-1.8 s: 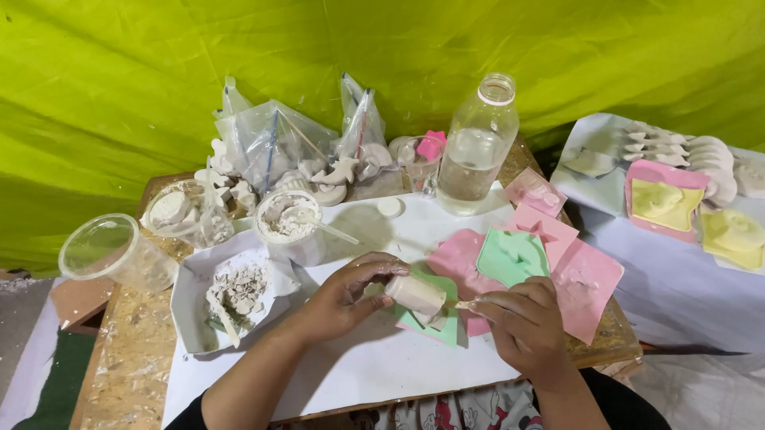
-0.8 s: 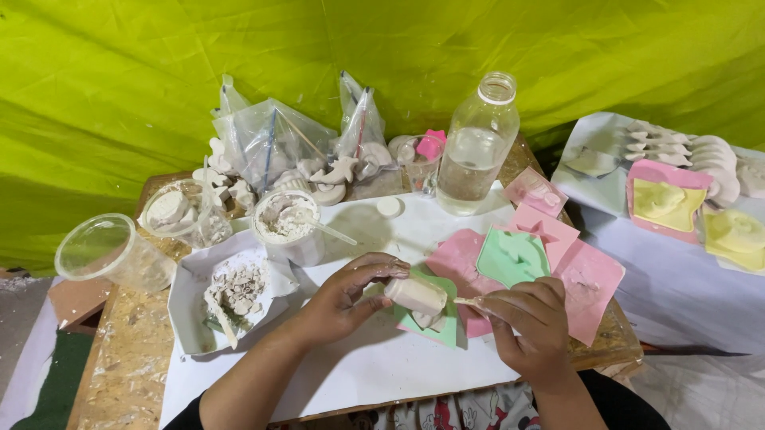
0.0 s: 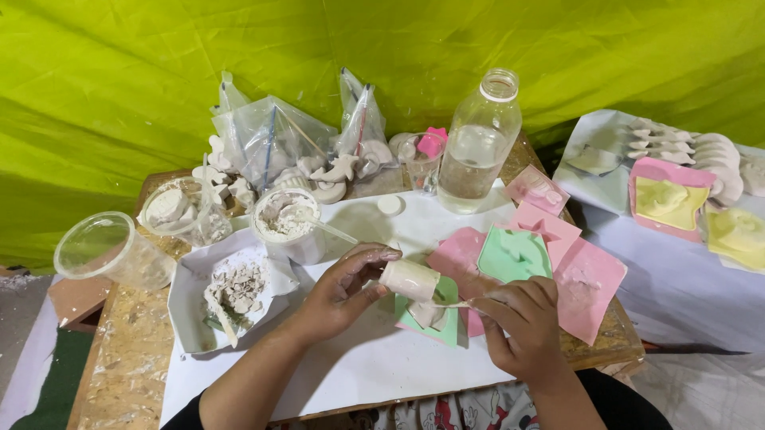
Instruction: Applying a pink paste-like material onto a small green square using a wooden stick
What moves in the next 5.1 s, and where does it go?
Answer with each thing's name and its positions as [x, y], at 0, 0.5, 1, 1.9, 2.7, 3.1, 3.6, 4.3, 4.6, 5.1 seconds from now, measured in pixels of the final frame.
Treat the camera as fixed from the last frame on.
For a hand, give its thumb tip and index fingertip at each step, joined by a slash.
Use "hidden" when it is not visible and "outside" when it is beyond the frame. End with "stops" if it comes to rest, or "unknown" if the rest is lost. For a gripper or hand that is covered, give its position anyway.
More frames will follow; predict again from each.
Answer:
wooden stick: [454, 306] [461, 306] [465, 289] [461, 290] [459, 308] [458, 306] [461, 296] [458, 306] [466, 301] [462, 301]
left hand: [386, 290]/[399, 260] [384, 289]/[397, 255] [386, 292]/[401, 262] [389, 295]/[403, 266] [395, 301]/[408, 271] [394, 299]/[406, 272] [388, 297]/[403, 272] [389, 300]/[407, 275] [384, 295]/[399, 268] [370, 286]/[385, 252]
right hand: [480, 312]/[471, 305] [491, 312]/[482, 305] [499, 304]/[490, 295] [487, 304]/[480, 292] [479, 313]/[467, 313] [475, 312]/[460, 309] [486, 303]/[476, 300] [471, 311]/[462, 314] [490, 308]/[477, 305] [492, 309]/[486, 305]

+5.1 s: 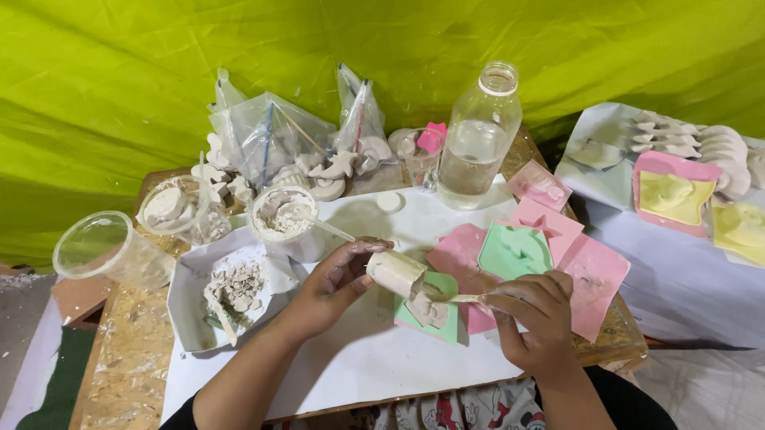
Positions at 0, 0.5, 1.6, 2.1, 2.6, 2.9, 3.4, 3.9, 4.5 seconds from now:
small paste-coated cup: [397, 274] [404, 282] [416, 287] [409, 277] [411, 280] [418, 287] [408, 278] [392, 268] [388, 267]
left hand: [369, 284]/[384, 250] [377, 289]/[392, 259] [390, 296]/[402, 268] [384, 289]/[391, 257] [385, 292]/[395, 260] [392, 297]/[402, 269] [381, 289]/[391, 257] [364, 272]/[380, 244] [357, 266]/[378, 242]
right hand: [492, 306]/[486, 302] [488, 304]/[479, 294] [473, 317]/[462, 314] [482, 314]/[472, 313] [480, 311]/[468, 307] [472, 315]/[459, 310] [491, 307]/[487, 298] [478, 312]/[469, 305] [484, 313]/[478, 308]

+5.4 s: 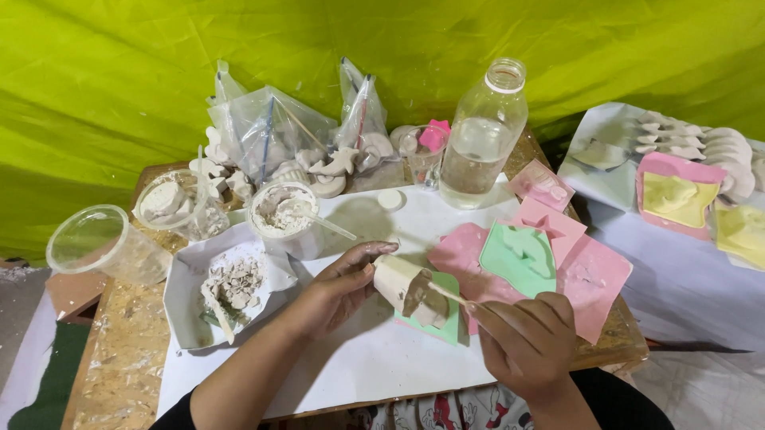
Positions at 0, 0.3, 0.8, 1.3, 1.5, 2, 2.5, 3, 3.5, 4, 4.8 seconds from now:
small paste-coated cup: [400, 284] [401, 285] [400, 284] [395, 280] [401, 288] [414, 292] [415, 295] [411, 289] [412, 287] [414, 288] [388, 257]
wooden stick: [448, 294] [437, 299] [434, 301] [432, 298] [440, 299] [455, 283] [458, 291] [450, 286] [465, 292] [463, 290] [451, 293]
left hand: [373, 272]/[394, 250] [373, 272]/[395, 256] [372, 272]/[393, 254] [366, 271]/[382, 252] [371, 278]/[389, 262] [384, 287]/[400, 276] [383, 289]/[400, 277] [383, 286]/[399, 272] [384, 284]/[399, 271] [387, 286]/[401, 274] [356, 258]/[367, 231]
right hand: [484, 313]/[475, 311] [464, 319]/[449, 303] [462, 320]/[445, 305] [458, 316]/[443, 305] [462, 314]/[451, 303] [467, 295]/[454, 286] [474, 298]/[464, 289] [476, 304]/[464, 288] [492, 300]/[481, 294] stops

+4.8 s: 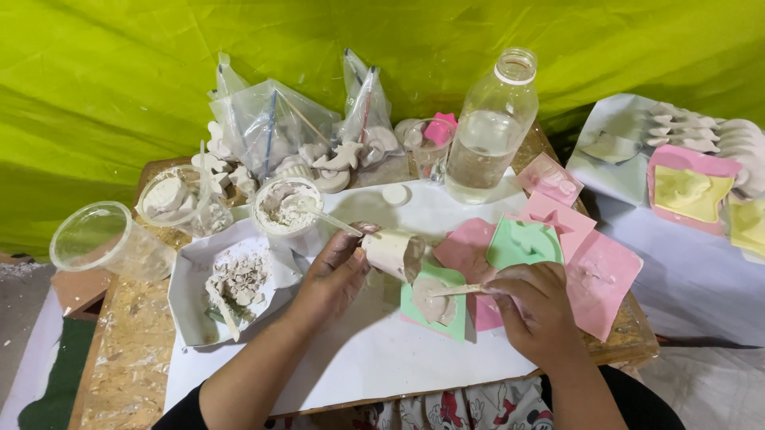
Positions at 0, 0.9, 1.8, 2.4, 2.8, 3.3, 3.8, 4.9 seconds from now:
small paste-coated cup: [393, 254] [392, 257] [415, 291] [409, 286] [409, 285] [420, 285] stops
wooden stick: [458, 290] [467, 302] [448, 302] [442, 305] [446, 294] [460, 292] [459, 287] [470, 295]
left hand: [361, 255]/[373, 228] [360, 252]/[377, 227] [383, 277]/[403, 259] [377, 273]/[394, 252] [381, 272]/[390, 262] [391, 282]/[390, 276] [392, 287]/[411, 260] [396, 286]/[410, 258]
right hand: [498, 300]/[488, 291] [502, 309]/[495, 300] [469, 316]/[461, 304] [467, 316]/[456, 309] [472, 312]/[459, 298] [485, 299]/[468, 294] [485, 294]/[468, 288] [501, 295]/[487, 297]

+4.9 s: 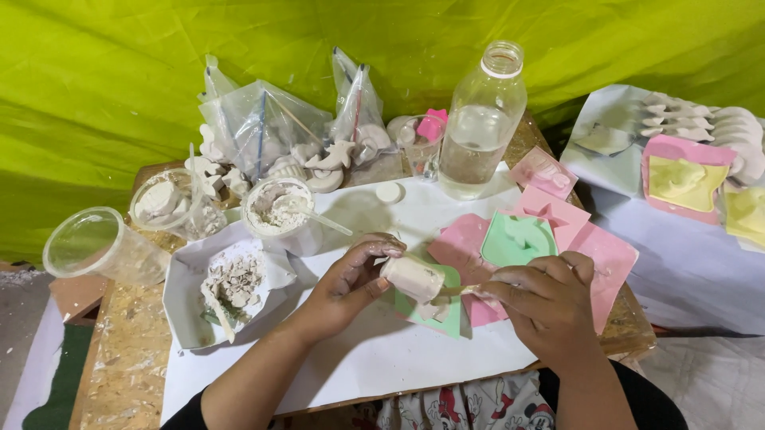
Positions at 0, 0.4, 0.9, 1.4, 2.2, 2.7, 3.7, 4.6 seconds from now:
small paste-coated cup: [414, 278] [397, 260] [387, 258] [401, 264] [355, 243] stops
wooden stick: [463, 290] [460, 289] [460, 286] [442, 278] [396, 228] [376, 247] [376, 241] [376, 241]
left hand: [389, 283]/[402, 255] [374, 271]/[380, 237] [358, 258]/[379, 227] [376, 276]/[385, 245] [370, 261]/[362, 225] [370, 274]/[348, 230] [390, 308]/[388, 259] [386, 303]/[386, 310]
right hand: [494, 290]/[480, 291] [504, 289]/[490, 292] [509, 291]/[494, 289] [468, 290]/[461, 275] [468, 301]/[479, 264] [454, 334]/[468, 300] [469, 313]/[482, 293] [470, 315]/[477, 280]

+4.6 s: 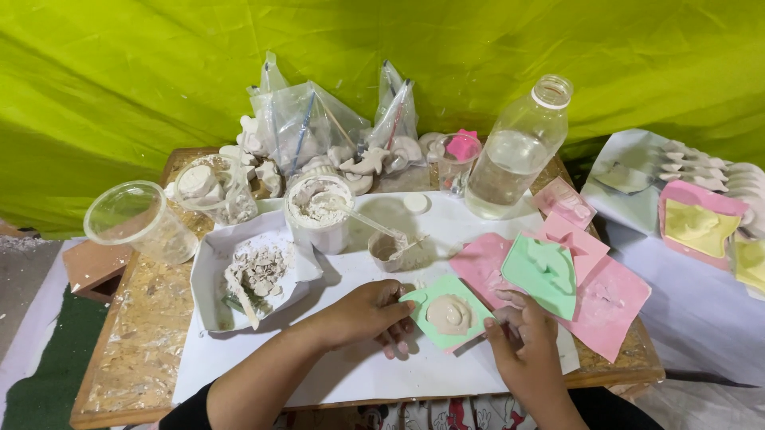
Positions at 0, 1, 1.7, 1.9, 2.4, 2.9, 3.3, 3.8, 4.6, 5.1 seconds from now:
small green square mold: [448, 313] [442, 317] [443, 318] [441, 318] [440, 316] [436, 314] [433, 313] stops
left hand: [411, 307]/[408, 314] [401, 318]/[394, 328] [402, 316]/[388, 327] [398, 316]/[389, 327] [394, 309]/[376, 325] [391, 306]/[383, 320] [388, 301]/[379, 317] [386, 301]/[376, 316] [396, 299]/[376, 311] [396, 297]/[373, 311]
right hand: [488, 329]/[498, 296] [484, 330]/[488, 323] [487, 332]/[490, 326] [483, 330]/[488, 325] [485, 329]/[488, 322] [481, 331]/[486, 324] [478, 333]/[483, 327] [480, 332]/[485, 325] [526, 314]/[512, 292] [501, 335]/[506, 307]

